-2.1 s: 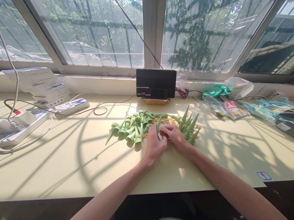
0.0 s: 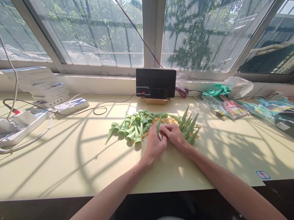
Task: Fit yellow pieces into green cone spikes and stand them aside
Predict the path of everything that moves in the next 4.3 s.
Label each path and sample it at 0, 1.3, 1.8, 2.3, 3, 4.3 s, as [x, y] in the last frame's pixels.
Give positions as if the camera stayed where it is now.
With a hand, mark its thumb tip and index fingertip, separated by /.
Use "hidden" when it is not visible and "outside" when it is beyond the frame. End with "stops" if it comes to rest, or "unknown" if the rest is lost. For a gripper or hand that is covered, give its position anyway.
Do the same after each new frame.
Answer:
green cone spike: [159, 125] [161, 125] [158, 124] [160, 127] hidden [158, 135]
left hand: [164, 134]/[163, 124] [170, 130]/[165, 131] [166, 126]/[164, 127] [164, 132]/[161, 130] [165, 134]/[161, 132] [184, 157]/[176, 165]
right hand: [160, 127]/[165, 136] [167, 118]/[165, 135] [168, 117]/[165, 132] [171, 117]/[168, 123] [167, 118]/[166, 124] [162, 121]/[157, 122]

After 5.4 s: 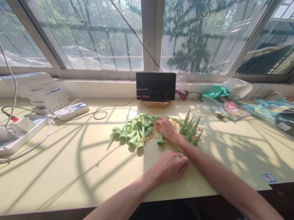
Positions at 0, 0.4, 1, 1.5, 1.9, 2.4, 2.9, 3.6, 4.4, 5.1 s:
green cone spike: [160, 139] [160, 139] [160, 139] [160, 139] [160, 139] [160, 139] [160, 139] [160, 139] [163, 134] [160, 131]
small yellow piece: hidden [155, 127] [159, 123] [168, 130] [167, 131] [166, 130] [165, 130] [169, 128] stops
left hand: [186, 162]/[179, 170] [186, 162]/[179, 170] [187, 158]/[179, 168] [166, 132]/[165, 136] [166, 129]/[167, 139] [166, 130]/[166, 138] [166, 130]/[166, 137] [163, 133]/[165, 134] [165, 137]/[163, 135] [161, 132]/[161, 130]
right hand: [157, 124]/[156, 127] [157, 124]/[157, 128] [161, 124]/[161, 128] [171, 131]/[171, 133] [169, 132]/[169, 134] [167, 134]/[165, 134] [167, 134]/[165, 134] [170, 130]/[170, 130] [170, 130]/[169, 131] [171, 129]/[172, 129]

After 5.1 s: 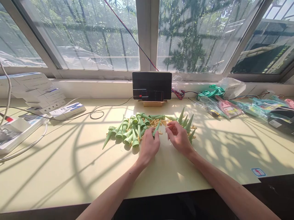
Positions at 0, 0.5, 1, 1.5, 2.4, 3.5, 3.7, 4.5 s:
small yellow piece: [165, 126] [161, 129] stops
right hand: [166, 128]/[167, 127] [164, 130]/[164, 131] [162, 131]/[163, 131] [162, 132]/[162, 132] [162, 131]/[164, 136] stops

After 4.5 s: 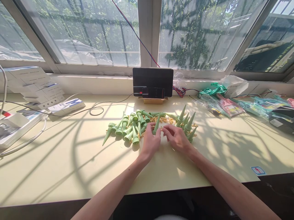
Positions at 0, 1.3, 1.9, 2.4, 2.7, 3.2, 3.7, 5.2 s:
right hand: [162, 129]/[164, 135] [163, 129]/[164, 136] [162, 129]/[164, 135] [163, 130]/[166, 137] [164, 128]/[167, 138] [161, 131]/[164, 133] [163, 130]/[166, 137] [163, 129]/[167, 140]

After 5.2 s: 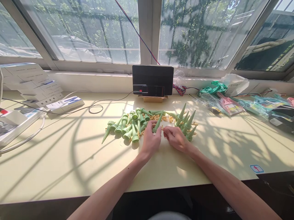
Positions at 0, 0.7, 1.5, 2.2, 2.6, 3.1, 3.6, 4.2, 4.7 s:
left hand: [161, 127]/[159, 124] [162, 125]/[159, 124] [164, 127]/[162, 129] [165, 127]/[163, 129] [165, 127]/[163, 130] [167, 129]/[165, 132] [168, 127]/[166, 131] [169, 129]/[166, 131] [168, 127]/[165, 132]
right hand: [163, 128]/[167, 138] [161, 128]/[165, 136] [163, 127]/[164, 135] [164, 127]/[168, 137] [163, 126]/[167, 137] [164, 126]/[164, 139] [164, 125]/[167, 140] [165, 124]/[173, 135] [164, 123]/[173, 136]

